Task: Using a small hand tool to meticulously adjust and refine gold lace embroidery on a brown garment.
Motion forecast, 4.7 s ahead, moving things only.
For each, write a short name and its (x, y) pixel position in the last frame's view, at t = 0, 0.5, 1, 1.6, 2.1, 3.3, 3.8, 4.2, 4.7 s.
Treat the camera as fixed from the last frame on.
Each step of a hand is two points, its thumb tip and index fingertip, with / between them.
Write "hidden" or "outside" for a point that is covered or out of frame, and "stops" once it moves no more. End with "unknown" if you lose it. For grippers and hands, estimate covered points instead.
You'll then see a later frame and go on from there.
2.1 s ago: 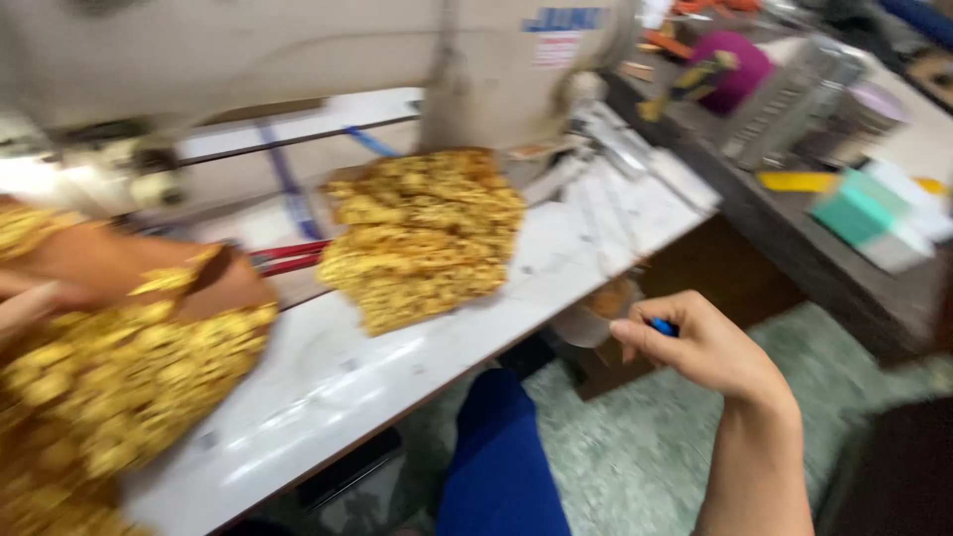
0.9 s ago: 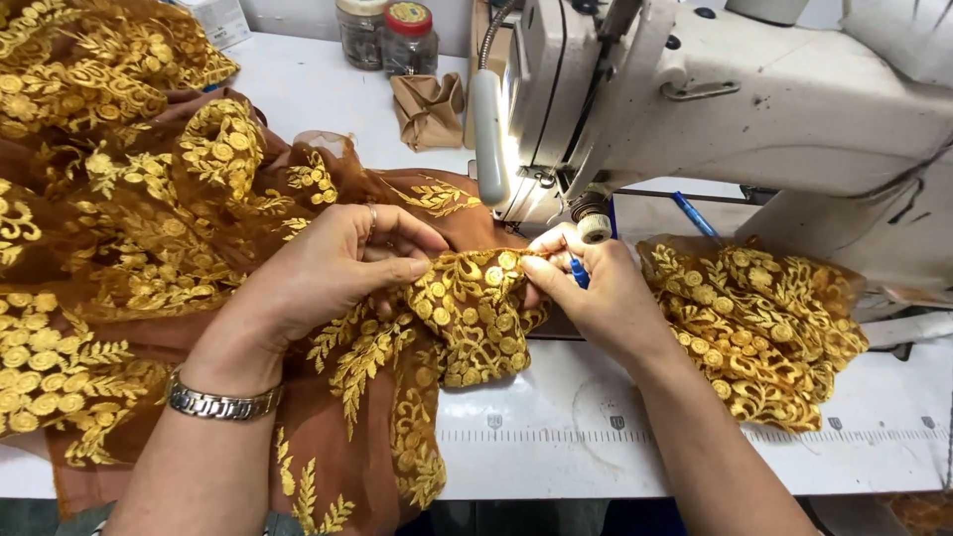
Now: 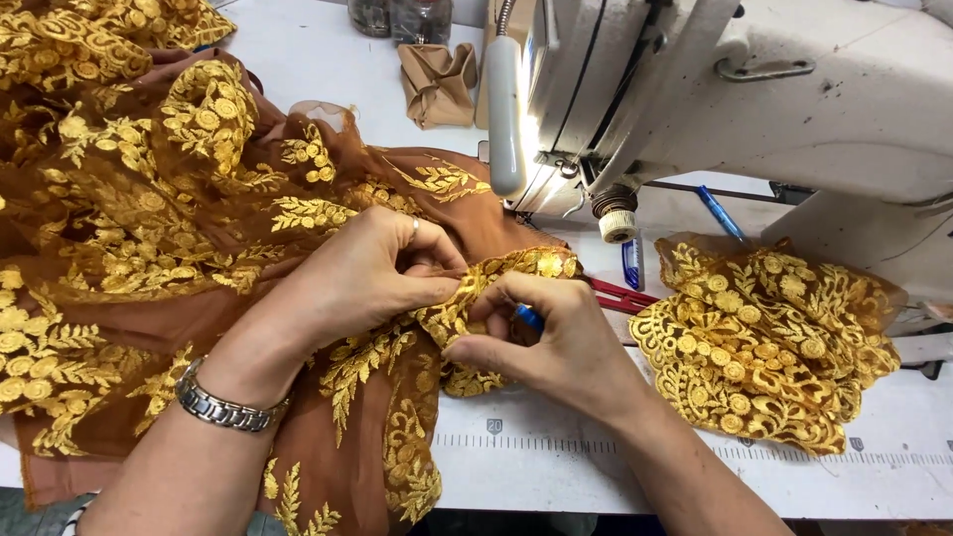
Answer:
blue seam ripper: (529, 316) (581, 281) (570, 283) (558, 287) (497, 274) (500, 277) (499, 277) (498, 278) (560, 278)
left hand: (461, 289)/(464, 290) (464, 271)/(455, 274) (469, 259)/(467, 271) (460, 258)/(446, 282) (470, 254)/(469, 278) (481, 252)/(481, 273) (482, 255)/(483, 276) (494, 272)/(491, 294) (489, 259)/(485, 281)
right hand: (452, 352)/(472, 334) (515, 285)/(539, 290) (527, 273)/(518, 255) (518, 282)/(497, 267) (503, 281)/(480, 247) (504, 280)/(482, 255) (502, 280)/(483, 258) (502, 276)/(496, 279) (512, 263)/(517, 265)

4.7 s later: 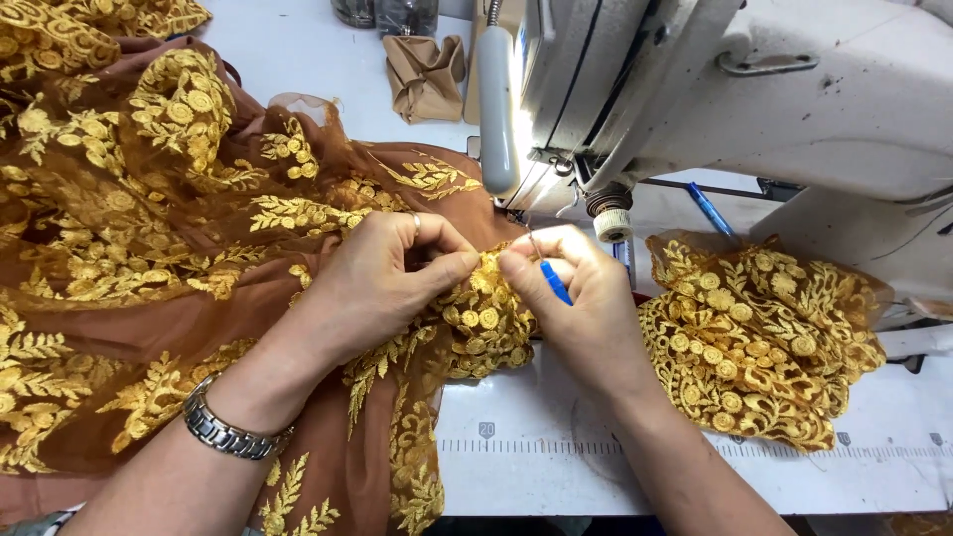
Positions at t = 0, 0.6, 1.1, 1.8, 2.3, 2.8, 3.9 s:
blue seam ripper: (552, 278) (555, 279) (492, 272) stops
left hand: (479, 259)/(476, 281) (482, 264)/(470, 288) (467, 248)/(460, 267) (466, 254)/(468, 277) stops
right hand: (504, 263)/(508, 265) (504, 271)/(515, 281) (491, 282)/(470, 265) (487, 281)/(479, 269) stops

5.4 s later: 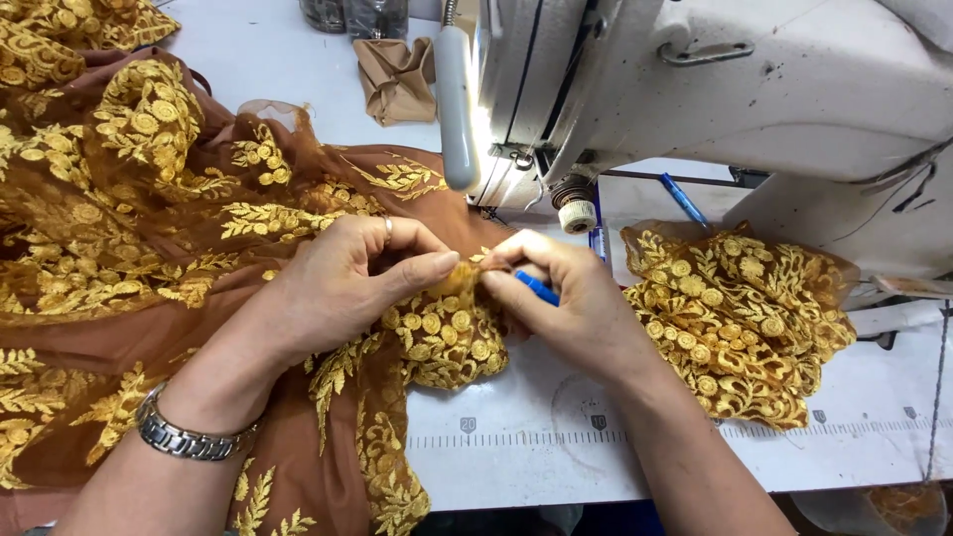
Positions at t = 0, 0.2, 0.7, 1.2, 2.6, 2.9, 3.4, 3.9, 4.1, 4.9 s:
blue seam ripper: (536, 287) (548, 271) (506, 318) (545, 285) (524, 270) (544, 268) (475, 258) (468, 263) stops
left hand: (459, 262)/(455, 288) (447, 260)/(451, 274) (436, 250)/(436, 272) (419, 226)/(423, 244) (468, 266)/(454, 281) (447, 251)/(434, 267) (446, 241)/(437, 266) (448, 242)/(449, 273) (452, 247)/(451, 273) (455, 248)/(453, 274)
right hand: (488, 280)/(480, 270) (501, 261)/(501, 272) (433, 347)/(442, 299) (501, 287)/(510, 309) (477, 257)/(506, 289) (506, 239)/(489, 246) (479, 269)/(449, 252) (474, 269)/(458, 252) stops

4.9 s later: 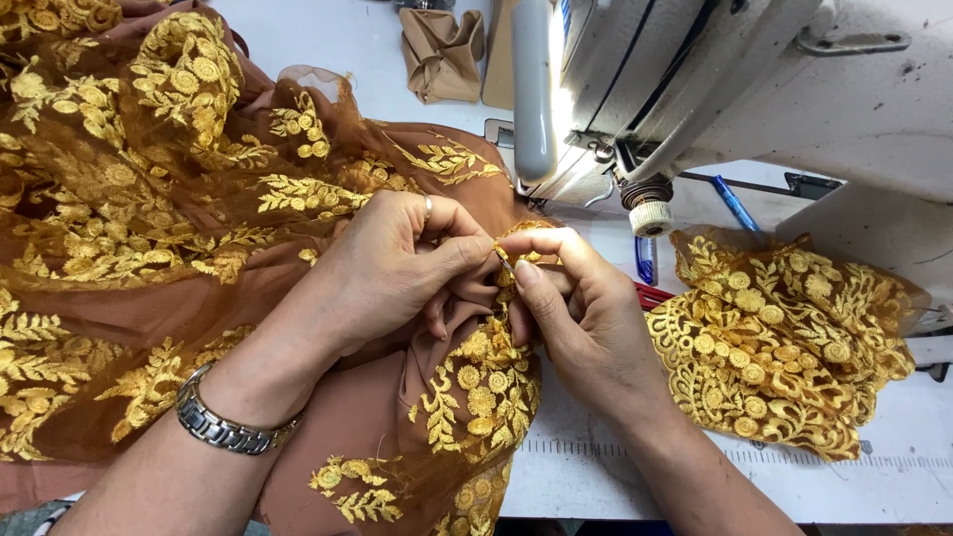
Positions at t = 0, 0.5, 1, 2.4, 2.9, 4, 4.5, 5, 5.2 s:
blue seam ripper: (512, 264) (511, 263) (511, 262) (571, 284) (561, 281) (507, 257) stops
right hand: (519, 268)/(497, 252) (517, 269)/(495, 253) (516, 268)/(493, 257) (515, 271)/(528, 256) (512, 264)/(518, 269) (512, 267)/(492, 231) (513, 266)/(492, 233) (516, 262)/(494, 238) (516, 261)/(496, 244)

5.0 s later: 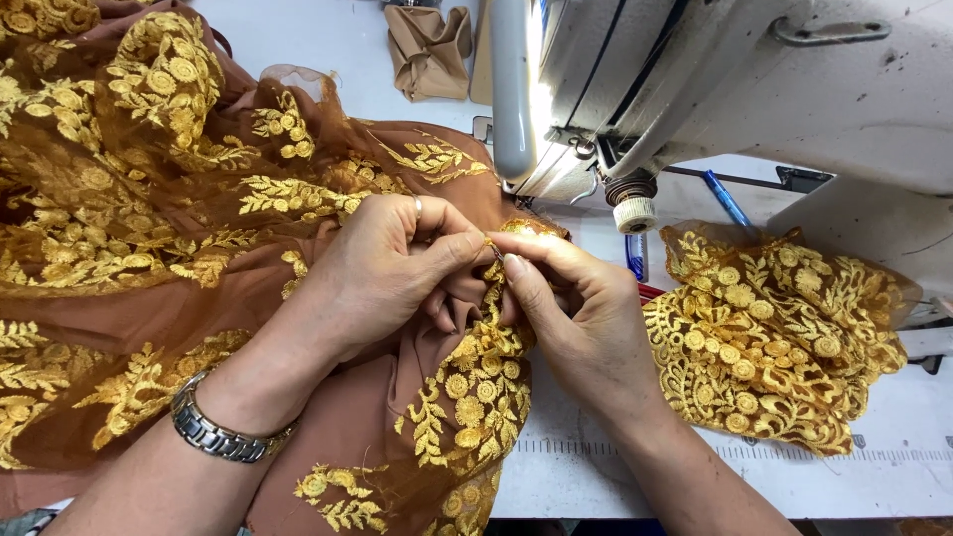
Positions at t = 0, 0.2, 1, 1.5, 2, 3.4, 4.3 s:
blue seam ripper: (502, 258) (503, 258) (545, 270) (572, 278) (571, 278) (505, 261) (507, 259)
left hand: (492, 237)/(490, 267) (495, 244)/(493, 271) (510, 268)/(496, 296) (503, 250)/(499, 275) (507, 253)/(496, 280) (486, 236)/(486, 259) (500, 255)/(496, 267)
right hand: (508, 264)/(486, 240) (508, 264)/(488, 246) (508, 262)/(516, 287) (522, 259)/(520, 274) (520, 263)/(522, 271) (510, 267)/(485, 234) (511, 266)/(490, 247)

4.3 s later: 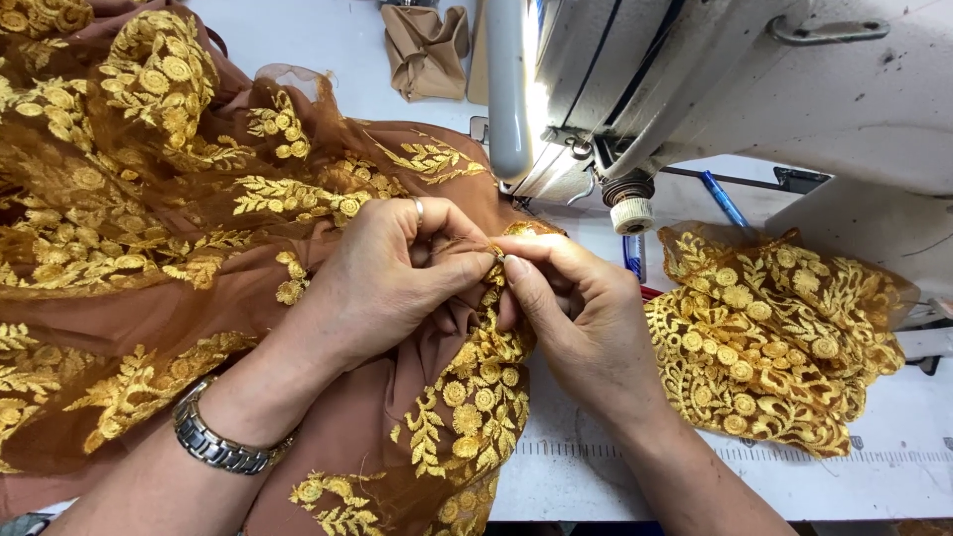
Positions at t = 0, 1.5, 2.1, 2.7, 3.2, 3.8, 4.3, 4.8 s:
blue seam ripper: (503, 259) (566, 277) (494, 264) (535, 297) stops
left hand: (496, 255)/(492, 267) (500, 264)/(484, 286) (465, 239)/(462, 257) (477, 245)/(480, 263) (481, 248)/(484, 264) (477, 251)/(487, 262) (479, 253)/(488, 261) (481, 257)/(490, 266)
right hand: (507, 266)/(486, 248) (521, 263)/(520, 273) (504, 275)/(478, 239) (499, 274)/(479, 243) (500, 275)/(482, 247) (500, 274)/(483, 249) stops

